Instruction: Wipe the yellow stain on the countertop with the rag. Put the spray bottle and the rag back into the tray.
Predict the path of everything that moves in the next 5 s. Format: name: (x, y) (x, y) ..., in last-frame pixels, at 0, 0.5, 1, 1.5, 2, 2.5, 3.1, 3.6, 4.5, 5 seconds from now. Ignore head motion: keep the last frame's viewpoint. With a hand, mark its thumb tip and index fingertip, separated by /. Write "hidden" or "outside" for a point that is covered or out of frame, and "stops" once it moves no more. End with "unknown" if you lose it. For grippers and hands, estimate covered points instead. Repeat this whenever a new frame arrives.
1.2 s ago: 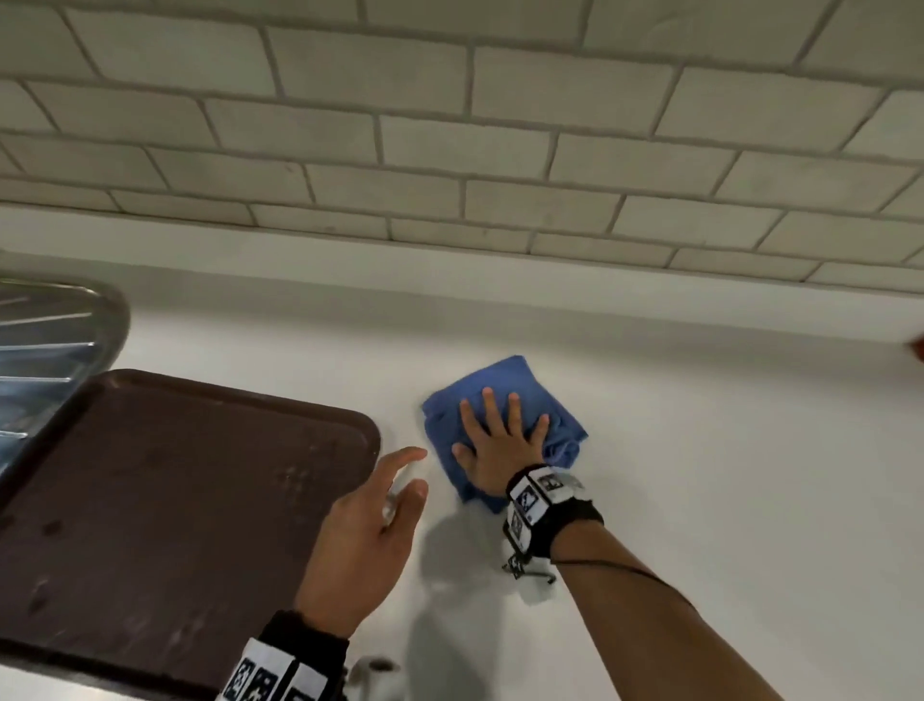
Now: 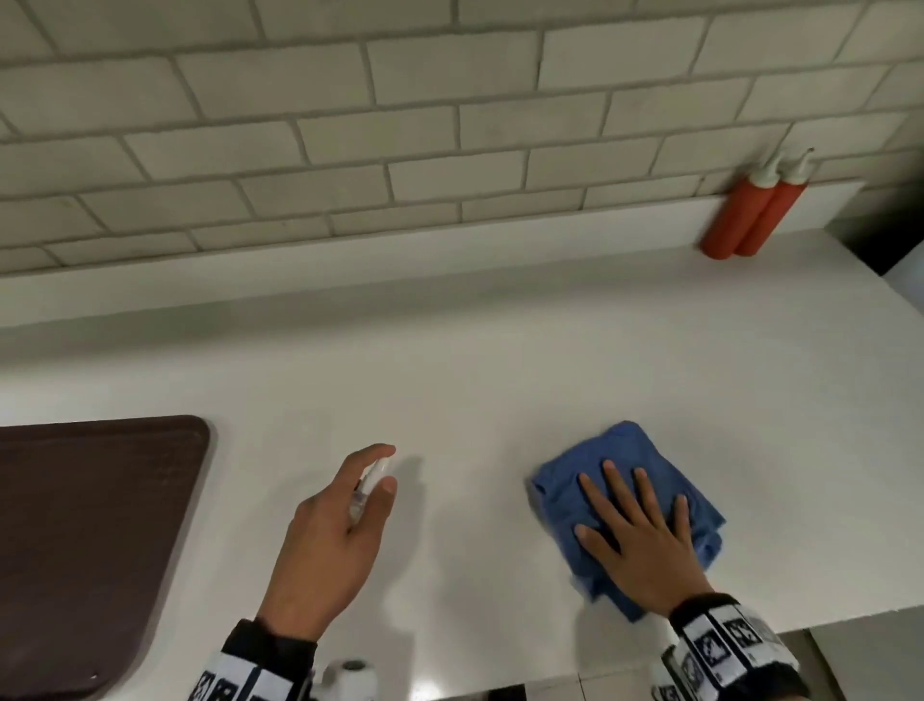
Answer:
blue rag: (625, 512) (498, 547) (495, 573) (372, 632) (31, 665) (66, 546) (76, 557) (74, 555) (102, 533) (102, 533)
small clear spray bottle: (364, 494) (364, 525) (300, 592) (106, 674) outside outside outside outside outside hidden
left hand: (391, 484)/(399, 453) (389, 510)/(389, 474) (327, 564)/(328, 522) (159, 621)/(164, 575) outside outside outside outside unknown
right hand: (583, 529)/(586, 477) (466, 550)/(458, 518) (479, 515)/(462, 498) (329, 592)/(305, 602) outside (45, 491)/(55, 486) (103, 536)/(110, 483) (108, 532)/(107, 487) unknown

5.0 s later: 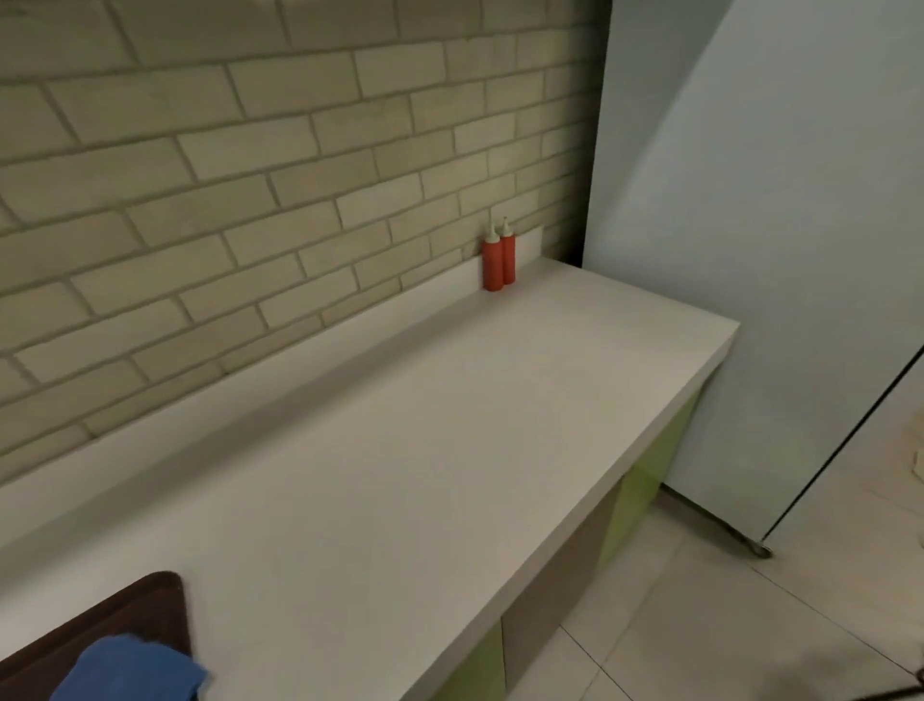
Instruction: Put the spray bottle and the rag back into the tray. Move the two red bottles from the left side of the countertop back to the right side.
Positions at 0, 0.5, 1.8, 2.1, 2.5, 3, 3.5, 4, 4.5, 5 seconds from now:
red squeeze bottle with white cap: (492, 263) (492, 263) (492, 263) (492, 263) (493, 264) (484, 281) (488, 245) (485, 277) (438, 381) (380, 442)
red squeeze bottle with red-tipped nozzle: (507, 256) (507, 256) (507, 256) (507, 256) (507, 256) (509, 255) (527, 217) (541, 244) (503, 317) (446, 365)

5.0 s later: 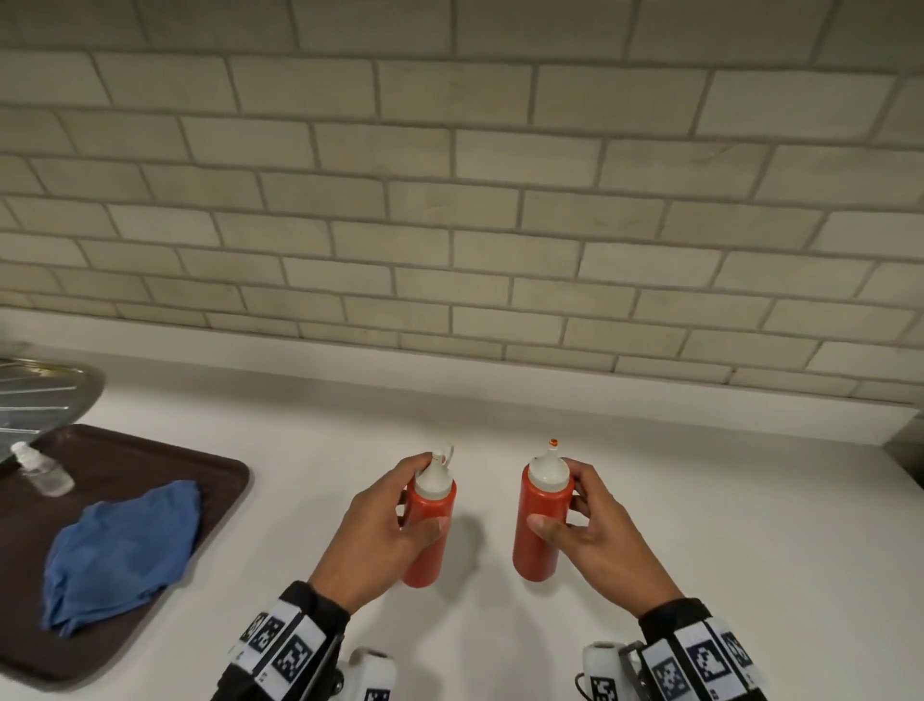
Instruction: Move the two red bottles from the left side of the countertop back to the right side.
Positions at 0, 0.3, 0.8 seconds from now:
red squeeze bottle with white cap: (427, 525) (445, 468) (473, 378)
red squeeze bottle with red-tipped nozzle: (541, 519) (528, 459) (512, 387)
left hand: (439, 521)/(442, 460) (464, 456)/(465, 407) (483, 367)/(484, 337)
right hand: (531, 519)/(547, 466) (517, 457)/(531, 416) (504, 384)/(518, 360)

